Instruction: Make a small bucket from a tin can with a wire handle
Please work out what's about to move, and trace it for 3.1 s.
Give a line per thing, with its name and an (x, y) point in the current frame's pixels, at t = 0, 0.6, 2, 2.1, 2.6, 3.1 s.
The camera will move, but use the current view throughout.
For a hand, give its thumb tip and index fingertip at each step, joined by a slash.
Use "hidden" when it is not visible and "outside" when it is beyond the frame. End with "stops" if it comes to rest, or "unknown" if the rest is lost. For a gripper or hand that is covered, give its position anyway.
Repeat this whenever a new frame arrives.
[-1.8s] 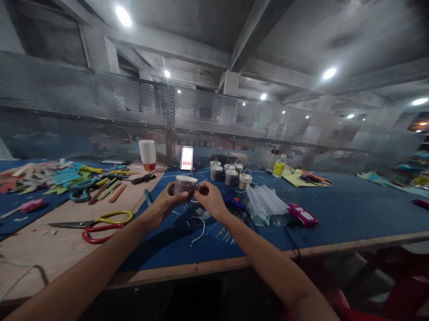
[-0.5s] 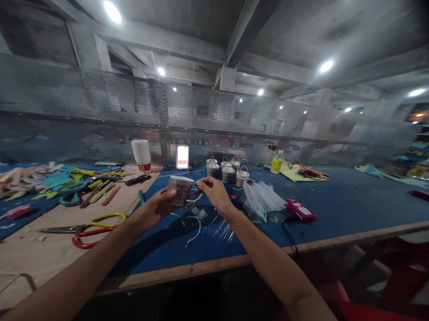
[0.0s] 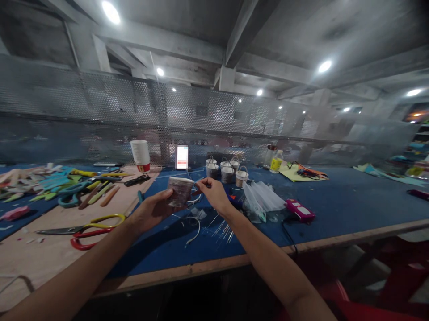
left hand: (174, 189)/(185, 188) (176, 189)/(186, 189) (186, 195)/(191, 191) (186, 195)/(191, 192) (181, 193)/(190, 191) (175, 190)/(182, 188)
right hand: (196, 183)/(197, 186) (197, 183)/(197, 187) (197, 185)/(198, 188) (197, 185)/(198, 188) (196, 185)/(196, 189) (211, 191)/(212, 187)

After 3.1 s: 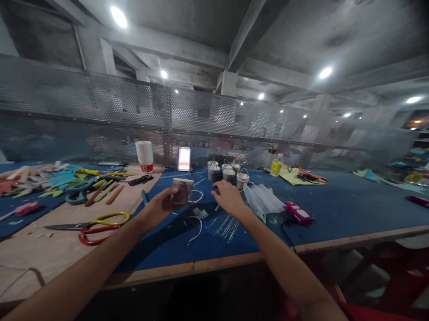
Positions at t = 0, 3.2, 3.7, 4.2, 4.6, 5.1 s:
blue hot glue gun: hidden (212, 189) (212, 189) (213, 189) (214, 188) (224, 197)
right hand: (213, 192)/(214, 189) (207, 199)/(209, 200) (209, 198)/(213, 201) (210, 197)/(213, 200) (211, 196)/(215, 197) (225, 202)/(229, 197)

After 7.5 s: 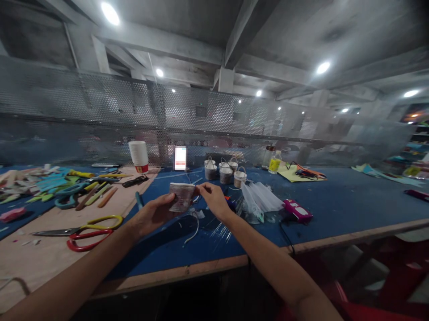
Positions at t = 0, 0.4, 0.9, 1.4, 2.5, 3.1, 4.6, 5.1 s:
small grey-brown cup with white rim: (182, 197) (186, 196) (183, 197) (182, 197) (185, 196) (182, 197) (176, 190) (176, 190)
blue hot glue gun: (231, 201) (231, 201) (231, 201) (231, 201) (231, 201) (231, 201) hidden (220, 189)
thin white cord: (197, 196) (198, 198) (194, 203) (194, 204) (195, 206) (194, 207) (196, 195) (196, 195)
left hand: (176, 194)/(188, 191) (182, 195)/(189, 192) (189, 197)/(191, 193) (190, 197)/(193, 194) (185, 195)/(193, 193) (189, 199)/(191, 192) (179, 192)/(183, 189) (180, 194)/(183, 191)
right hand: (198, 186)/(196, 193) (201, 184)/(199, 192) (195, 188)/(194, 195) (196, 188)/(195, 196) (199, 188)/(197, 196) (197, 189)/(196, 195) (217, 198)/(223, 191) (224, 193)/(226, 190)

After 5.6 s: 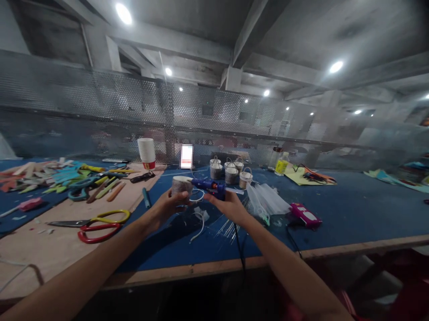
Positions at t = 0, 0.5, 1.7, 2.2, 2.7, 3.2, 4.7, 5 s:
blue hot glue gun: (212, 187) (211, 189) (213, 191) (214, 191) (214, 191) (216, 191) (218, 190) (221, 187)
right hand: (205, 196)/(204, 194) (205, 199)/(208, 200) (206, 199)/(217, 200) (207, 199)/(218, 200) (209, 198)/(219, 200) (209, 198)/(220, 199) (212, 196)/(218, 199) (214, 193)/(220, 195)

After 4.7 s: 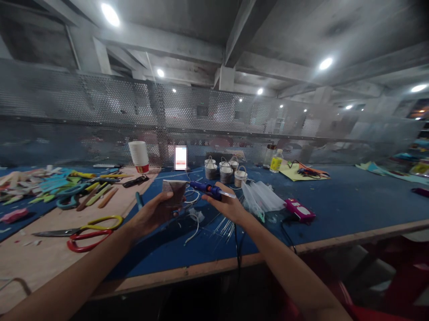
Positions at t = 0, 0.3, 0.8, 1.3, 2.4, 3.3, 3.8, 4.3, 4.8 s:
small grey-brown cup with white rim: (174, 193) (174, 193) (177, 192) (174, 190) (178, 194) stops
blue hot glue gun: (208, 190) (212, 187) (219, 197) (229, 202) stops
thin white cord: (196, 195) (196, 194) (196, 195) (187, 197) (194, 195) (196, 194) (196, 194) (195, 197) (194, 199)
left hand: (176, 194)/(183, 192) (174, 194)/(183, 190) (178, 194)/(184, 191) (180, 194)/(181, 186) (180, 193)/(189, 187) (180, 195)/(192, 190) (182, 197)/(192, 193) (183, 195)/(188, 190) (187, 198)/(189, 190)
right hand: (205, 197)/(212, 199) (208, 194)/(215, 196) (222, 202)/(226, 196) (181, 201)/(187, 196) (196, 185)/(199, 187) (197, 186)/(199, 188) (197, 186)/(199, 188) (195, 187)/(197, 190) (194, 188)/(196, 190)

